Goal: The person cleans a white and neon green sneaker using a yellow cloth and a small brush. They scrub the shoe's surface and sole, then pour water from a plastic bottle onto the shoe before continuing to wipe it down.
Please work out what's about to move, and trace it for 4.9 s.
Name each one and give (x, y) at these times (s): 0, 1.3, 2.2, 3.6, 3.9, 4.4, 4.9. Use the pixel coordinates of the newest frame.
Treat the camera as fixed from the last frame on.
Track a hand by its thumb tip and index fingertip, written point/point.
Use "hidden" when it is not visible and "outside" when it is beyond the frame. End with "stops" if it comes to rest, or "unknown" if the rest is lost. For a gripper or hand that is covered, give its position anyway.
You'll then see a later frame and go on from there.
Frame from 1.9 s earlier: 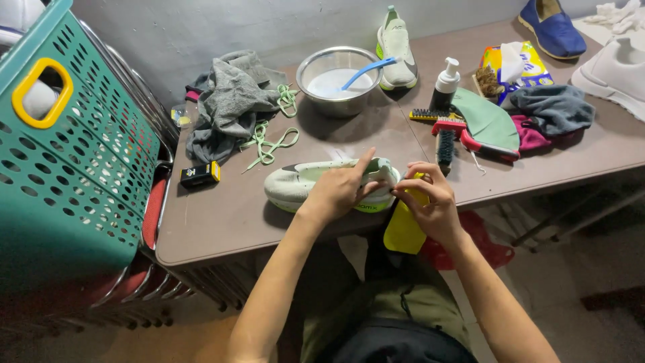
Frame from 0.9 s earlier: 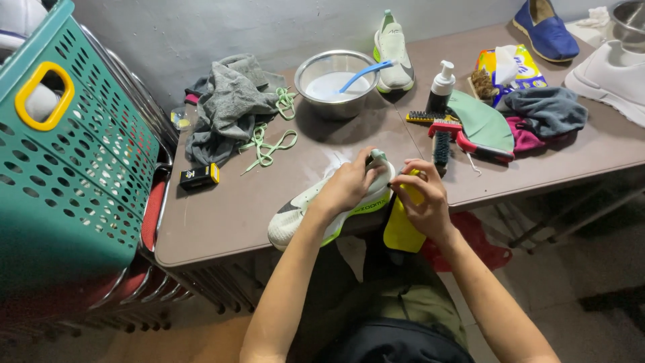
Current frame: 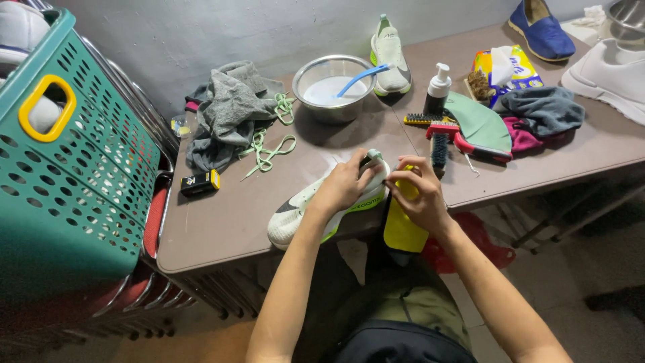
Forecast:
left hand: (380, 168)/(373, 161) (381, 169)/(369, 152) (371, 158)/(360, 156) stops
right hand: (387, 183)/(388, 177) (385, 182)/(385, 179) (376, 176)/(375, 173) (376, 175)/(374, 172) (373, 178)/(372, 174) (374, 177)/(379, 166) (376, 174)/(375, 169)

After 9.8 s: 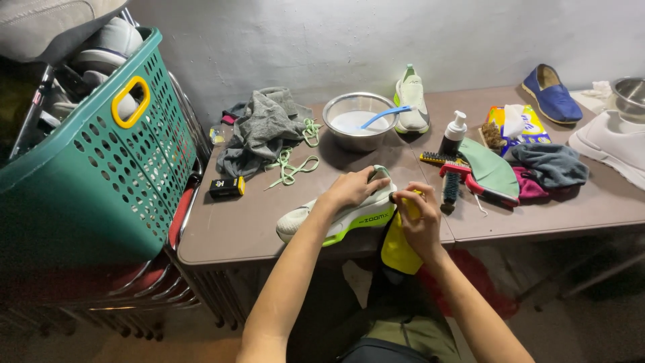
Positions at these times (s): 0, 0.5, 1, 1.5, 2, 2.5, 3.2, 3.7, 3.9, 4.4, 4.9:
right hand: (396, 198)/(396, 193) (390, 201)/(390, 197) (389, 203)/(388, 199) (398, 196)/(398, 192) (386, 206)/(386, 201) (394, 201)/(392, 196) stops

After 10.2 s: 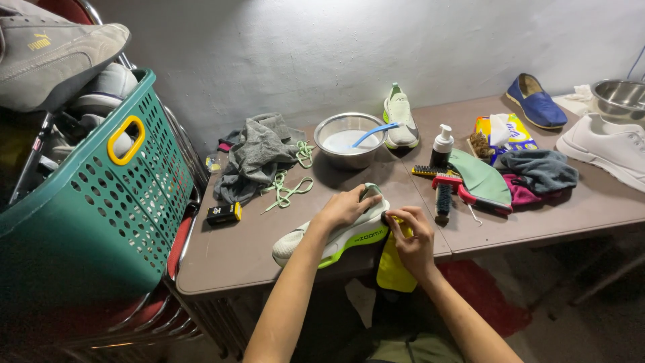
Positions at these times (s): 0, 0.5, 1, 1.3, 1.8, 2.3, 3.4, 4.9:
left hand: (381, 197)/(368, 200) (381, 197)/(369, 200) (381, 197)/(369, 199) (380, 198)/(369, 198) (382, 197)/(371, 196) (382, 197)/(363, 194) (378, 196)/(355, 201) (365, 197)/(359, 200)
right hand: (387, 218)/(387, 213) (385, 222)/(383, 217) (386, 218)/(386, 213) (388, 217)/(385, 214) (379, 223)/(378, 220) (374, 224)/(373, 222) (380, 214)/(380, 211) (365, 215)/(365, 212)

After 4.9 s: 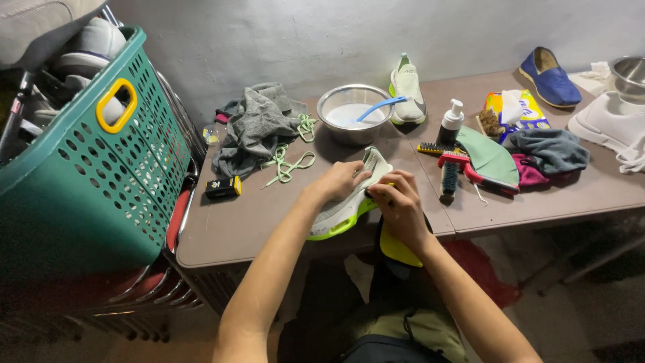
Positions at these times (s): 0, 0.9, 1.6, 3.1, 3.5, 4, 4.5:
white and neon green sneaker: (341, 200) (340, 199) (341, 202) (335, 228) (332, 237) (333, 208) (327, 206)
yellow cloth with dark edging: (401, 236) (403, 234) (405, 235) (400, 218) (401, 218) (398, 219) (397, 228)
left hand: (370, 173)/(363, 176) (369, 172)/(363, 179) (369, 172)/(362, 180) (352, 185)/(348, 199) (351, 194)/(353, 211) (345, 167)/(338, 172) (334, 169)/(334, 182)
right hand: (370, 192)/(370, 188) (375, 185)/(376, 182) (380, 184)/(380, 182) (380, 164)/(382, 163) (391, 175)/(395, 163) (379, 170)/(380, 164) (360, 194)/(359, 192)

